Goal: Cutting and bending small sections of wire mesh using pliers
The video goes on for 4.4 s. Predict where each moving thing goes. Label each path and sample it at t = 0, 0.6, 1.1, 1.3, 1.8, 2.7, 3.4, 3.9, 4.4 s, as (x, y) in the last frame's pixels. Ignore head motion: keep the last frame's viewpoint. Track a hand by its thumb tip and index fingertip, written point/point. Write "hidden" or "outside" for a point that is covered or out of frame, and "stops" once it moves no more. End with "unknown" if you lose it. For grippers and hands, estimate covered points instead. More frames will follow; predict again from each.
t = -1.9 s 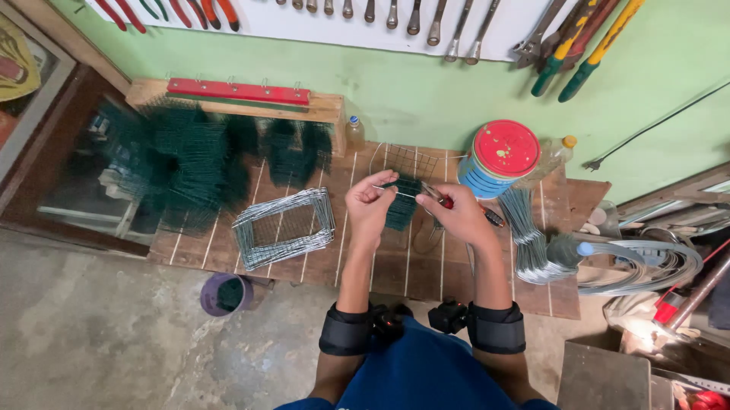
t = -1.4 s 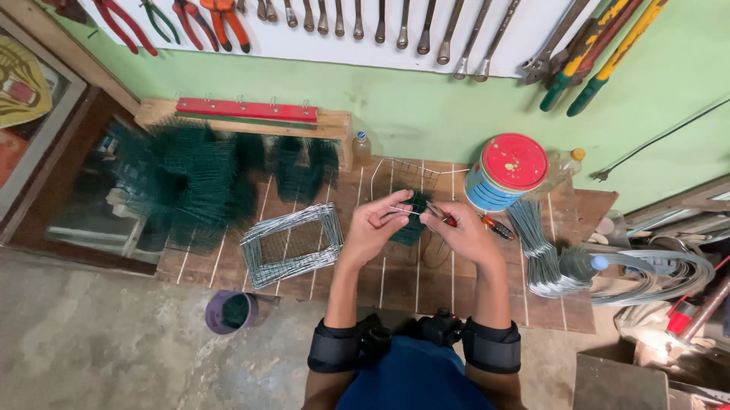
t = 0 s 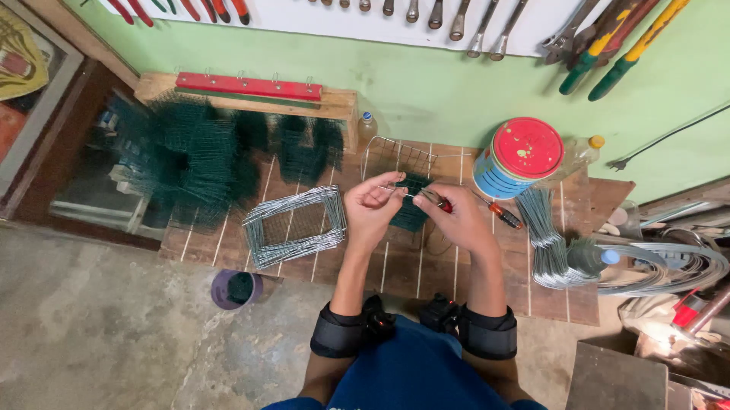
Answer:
red-handled pliers: (438, 200) (438, 199) (431, 203) (421, 203) (420, 203) (444, 191) (443, 194) (443, 193) (482, 181)
wire frame with mesh attached: (399, 166) (399, 161) (390, 156) (386, 156) (386, 154) (394, 163) (398, 172) (399, 170) (443, 154)
left hand: (400, 193)/(397, 172) (404, 198)/(407, 174) (399, 190)/(395, 169) (391, 187)/(388, 170) (380, 187)/(372, 159) (379, 182)/(384, 171) (378, 185)/(380, 164) (383, 192)/(376, 162) (421, 186)/(423, 158)
right hand: (416, 201)/(427, 207) (418, 199)/(422, 202) (409, 201)/(412, 201) (400, 201)/(401, 194) (400, 202)/(399, 199) (425, 186)/(422, 186) (426, 195)/(421, 205) (427, 191)/(425, 196) (465, 183)/(467, 186)

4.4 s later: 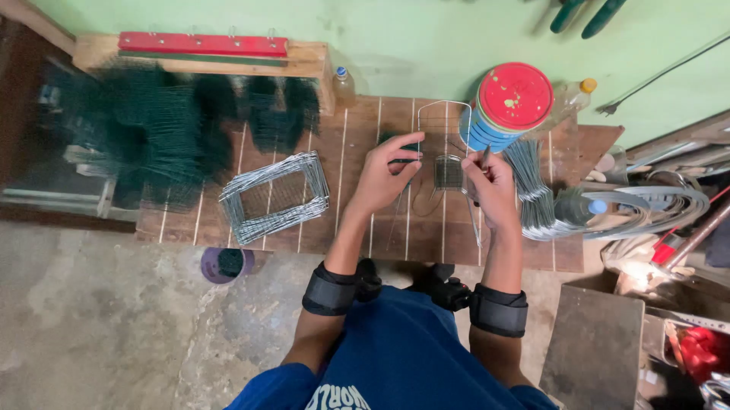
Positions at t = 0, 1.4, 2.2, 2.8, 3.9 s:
red-handled pliers: (484, 162) (483, 162) (483, 161) (488, 174) (563, 195)
wire frame with mesh attached: (444, 131) (467, 138) (468, 139) (471, 147) (476, 143)
left hand: (418, 165)/(421, 135) (452, 159)/(451, 141) (453, 163)/(451, 137) (457, 168)/(454, 142) (497, 176)/(496, 155)
right hand: (465, 163)/(467, 166) (478, 162)/(484, 168) (477, 159)/(482, 160) (482, 176)/(490, 174) (542, 183)/(550, 198)

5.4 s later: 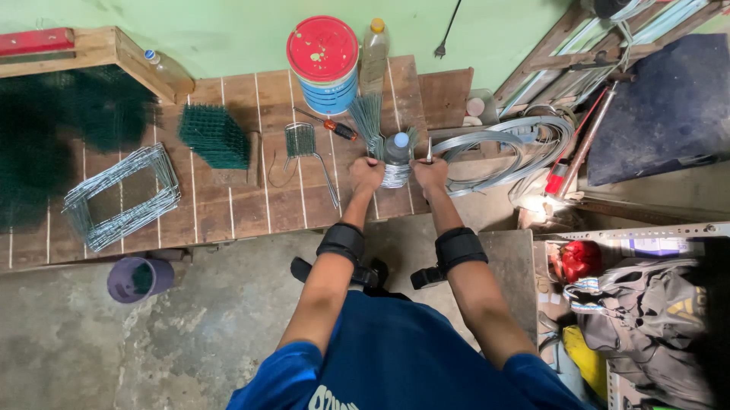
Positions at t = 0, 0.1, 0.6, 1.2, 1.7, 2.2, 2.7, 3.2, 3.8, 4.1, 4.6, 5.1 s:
red-handled pliers: (429, 156) (429, 153) (429, 150) (435, 157) (401, 165) (330, 171) (314, 164) (300, 174) (296, 148) (267, 141) (250, 129) (262, 141)
bent wire frame: hidden hidden (394, 154) (402, 161) (361, 138) (233, 137) (204, 134) (213, 134) (194, 120) (194, 120) (195, 138) (206, 140)
small green wire mesh square: hidden hidden hidden hidden hidden hidden hidden hidden hidden (233, 130) (206, 126) (207, 139)
left hand: (381, 163)/(376, 162) (379, 160)/(375, 161) (381, 153)/(384, 153) (382, 165)/(387, 161) (336, 159)/(342, 144) (212, 162)/(214, 145) (181, 157)/(185, 143) (187, 154)/(192, 139) (170, 143)/(177, 128) (169, 144)/(178, 128) (164, 154)/(174, 137) (167, 159)/(174, 138)
right hand: (412, 160)/(417, 163) (411, 159)/(417, 162) (412, 151)/(415, 159) (423, 156)/(420, 162) (382, 164)/(379, 166) (299, 184)/(321, 152) (293, 191)/(312, 140) (273, 198)/(286, 149) (283, 141)/(293, 143) (259, 125)/(258, 126) (229, 136)/(235, 122) (234, 134)/(243, 122)

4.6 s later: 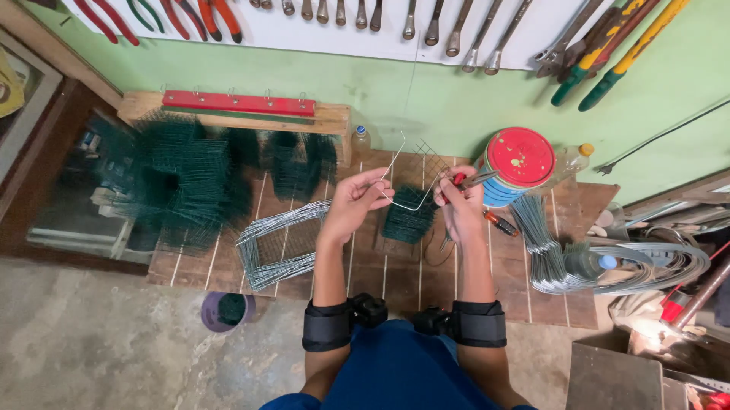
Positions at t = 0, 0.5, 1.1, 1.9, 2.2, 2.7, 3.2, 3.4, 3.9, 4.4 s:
red-handled pliers: (468, 180) (466, 192) (468, 193) (472, 194) stops
bent wire frame: (411, 177) (417, 180) (424, 181) (437, 169) (431, 166) (421, 162) (413, 167) stops
small green wire mesh square: (423, 169) (418, 180) (424, 183) (426, 164) (423, 165) (411, 161) (404, 166) stops
left hand: (382, 185)/(388, 171) (384, 190)/(392, 173) (393, 191)/(400, 175) (434, 205)/(422, 160) (430, 198)/(422, 161) (420, 198)/(406, 153) (411, 191)/(407, 160) stops
right hand: (443, 182)/(454, 171) (441, 180)/(451, 172) (442, 183)/(458, 179) (447, 178)/(467, 176) (462, 174)/(464, 172) (456, 174)/(454, 170) stops

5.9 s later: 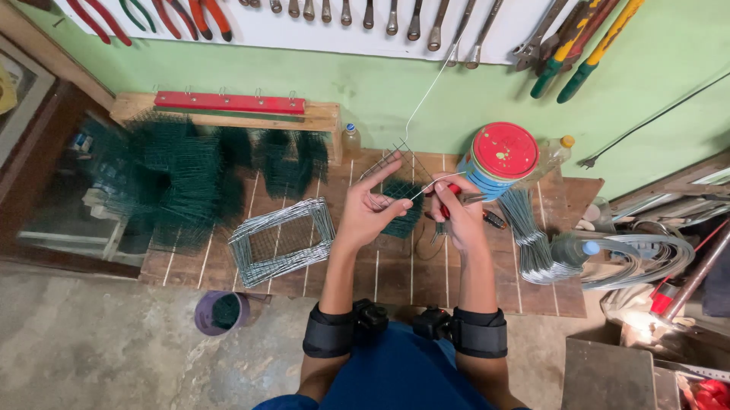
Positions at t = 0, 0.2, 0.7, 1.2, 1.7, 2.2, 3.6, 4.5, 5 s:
red-handled pliers: (461, 195) (461, 196) (465, 206) (465, 211) (462, 211) (458, 216) (458, 205) stops
left hand: (405, 204)/(400, 161) (406, 204)/(401, 162) (403, 210)/(399, 165) (399, 215)/(401, 168) (398, 222)/(399, 172) (392, 219)/(395, 172) (396, 217)/(396, 170) (403, 215)/(405, 172) (404, 210)/(409, 179)
right hand: (441, 184)/(435, 178) (441, 185)/(434, 179) (443, 199)/(438, 188) (442, 208)/(435, 198) (440, 213)/(433, 198) (428, 212)/(424, 199) (433, 201)/(437, 177) (433, 192)/(433, 198) (434, 190)/(428, 193)

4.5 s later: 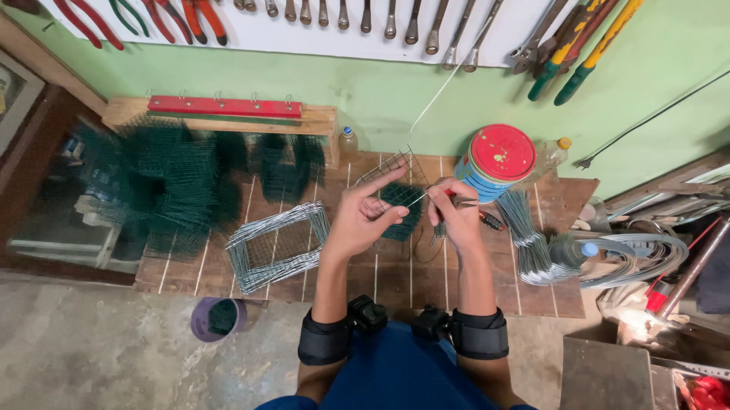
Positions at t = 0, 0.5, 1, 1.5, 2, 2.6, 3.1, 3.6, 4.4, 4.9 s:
red-handled pliers: (460, 202) (455, 200) (456, 197) (458, 205) (462, 214) (470, 223) (471, 217) (468, 212) (461, 205) (458, 207)
bent wire frame: (405, 173) (406, 174) (402, 170) (402, 171) (407, 180) (413, 186) (413, 184) (407, 180) (401, 173) (398, 174)
left hand: (403, 213)/(404, 170) (404, 209)/(408, 177) (403, 206)/(400, 166) (398, 204)/(386, 155) (395, 216)/(391, 165) (401, 221)/(403, 170) (402, 220)/(399, 166) (404, 214)/(395, 161) stops
right hand: (432, 190)/(432, 196) (434, 188)/(428, 191) (434, 184)/(428, 190) (434, 192)/(428, 191) (435, 208)/(434, 200) (438, 212)/(439, 206) (442, 204)/(446, 197) (439, 199)/(435, 198) (437, 195)/(435, 190) (433, 194)/(427, 190)

